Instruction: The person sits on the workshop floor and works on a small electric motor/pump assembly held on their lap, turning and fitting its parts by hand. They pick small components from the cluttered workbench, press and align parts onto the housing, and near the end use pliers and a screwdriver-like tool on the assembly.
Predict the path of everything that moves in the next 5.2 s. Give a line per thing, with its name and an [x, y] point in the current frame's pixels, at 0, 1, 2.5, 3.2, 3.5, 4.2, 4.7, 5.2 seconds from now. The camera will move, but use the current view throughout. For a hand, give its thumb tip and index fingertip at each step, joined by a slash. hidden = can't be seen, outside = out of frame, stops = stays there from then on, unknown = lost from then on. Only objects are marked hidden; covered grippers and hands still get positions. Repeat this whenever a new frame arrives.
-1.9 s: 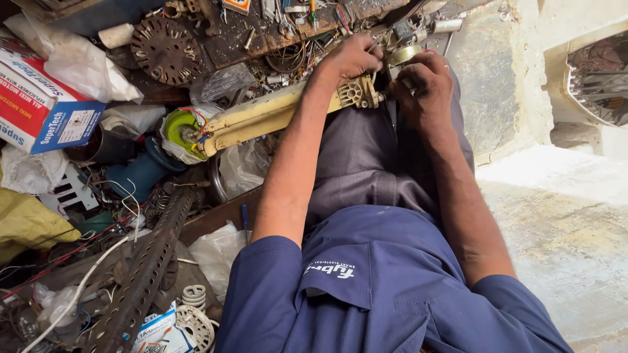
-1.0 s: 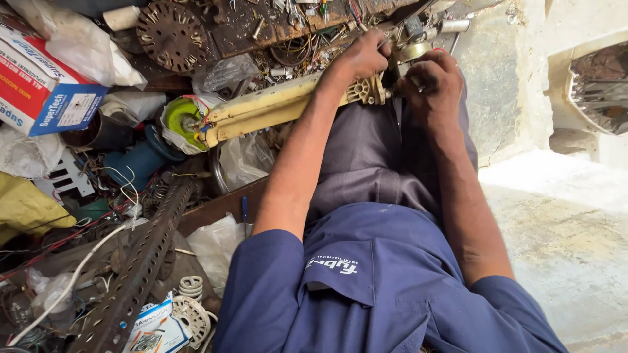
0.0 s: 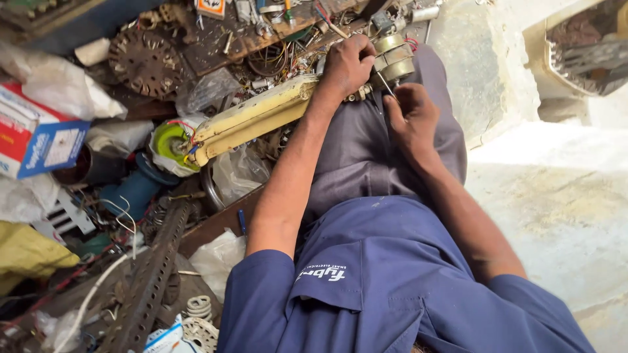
metal electric fan motor with shaft and red wires: [392, 56] [393, 57] [399, 50] [396, 48] [399, 49] [392, 48] [388, 43] [399, 50]
long cream plastic fan stand housing: [263, 117] [264, 113] [265, 112] [265, 115] [266, 113] [260, 114] [265, 120] [281, 112]
left hand: [371, 56]/[369, 54] [373, 55]/[375, 53] [382, 68]/[379, 48] [381, 66]/[376, 48] [381, 66]/[378, 47] [376, 59]/[373, 40] [370, 39]/[372, 46] [257, 8]/[250, 3]
right hand: [389, 96]/[398, 91] [389, 92]/[397, 90] [399, 77]/[399, 85] [397, 81]/[393, 91] [396, 83]/[400, 79] [394, 73]/[390, 82] [367, 59]/[379, 47] [385, 63]/[407, 35]

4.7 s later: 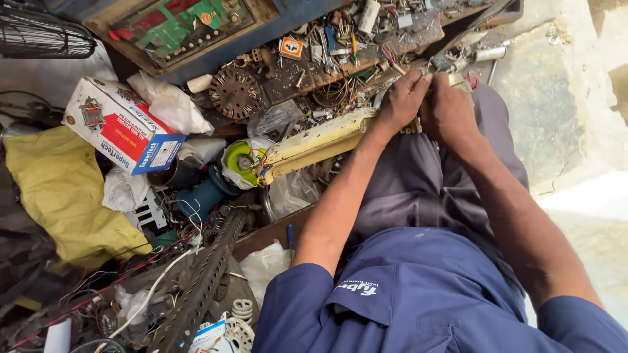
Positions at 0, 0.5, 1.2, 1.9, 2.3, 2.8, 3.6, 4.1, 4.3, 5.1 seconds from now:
metal electric fan motor with shaft and red wires: [446, 80] [457, 88] [468, 94] [348, 213] [293, 298] [251, 310] [236, 294] [244, 273] [260, 306] [290, 211]
long cream plastic fan stand housing: [322, 143] [337, 137] [365, 130] hidden hidden [316, 336] [313, 320] [320, 288] [318, 286] [310, 282]
left hand: [429, 77]/[430, 83] [328, 48]/[322, 45] [466, 137]/[438, 77] [352, 290]/[230, 279] [311, 331]/[209, 328] outside/[167, 325] outside/[154, 308] [197, 332]/[156, 268] [189, 343]/[191, 246] [250, 268]/[197, 205]
right hand: [425, 94]/[438, 84] [442, 99]/[466, 74] [458, 119]/[482, 70] [384, 213]/[343, 170] [355, 288]/[285, 303] [352, 263]/[317, 238] [418, 156]/[425, 132] [317, 233]/[303, 196] [333, 235]/[298, 217] [392, 200]/[378, 180]

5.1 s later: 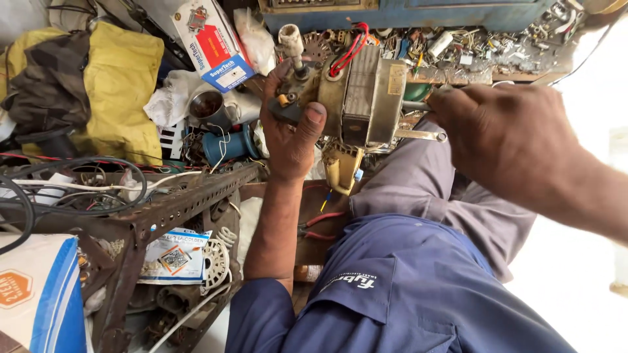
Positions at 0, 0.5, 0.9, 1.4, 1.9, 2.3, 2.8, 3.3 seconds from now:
metal electric fan motor with shaft and red wires: [361, 95] [389, 116] [464, 85] [515, 45] [544, 67] [539, 91] [571, 103] [576, 98]
long cream plastic fan stand housing: [343, 167] [342, 173] [365, 141] [400, 135] [411, 143] [415, 151] [436, 157] [449, 156]
red-handled pliers: [317, 227] [317, 227] [317, 227] [317, 227] [317, 220] [307, 225] [378, 229] outside
left hand: [316, 114]/[291, 63] [340, 71]/[377, 39] [328, 177]/[319, 166] [324, 226]/[330, 212] [335, 217]/[313, 215] [313, 224]/[292, 227] [323, 211]/[326, 199] [399, 177]/[402, 149]
right hand: [442, 124]/[436, 109] [423, 170]/[380, 61] [484, 108]/[472, 74] [569, 24]/[537, 16] [580, 73]/[557, 44] [583, 106]/[559, 71] [612, 120]/[589, 80] [612, 121]/[594, 71]

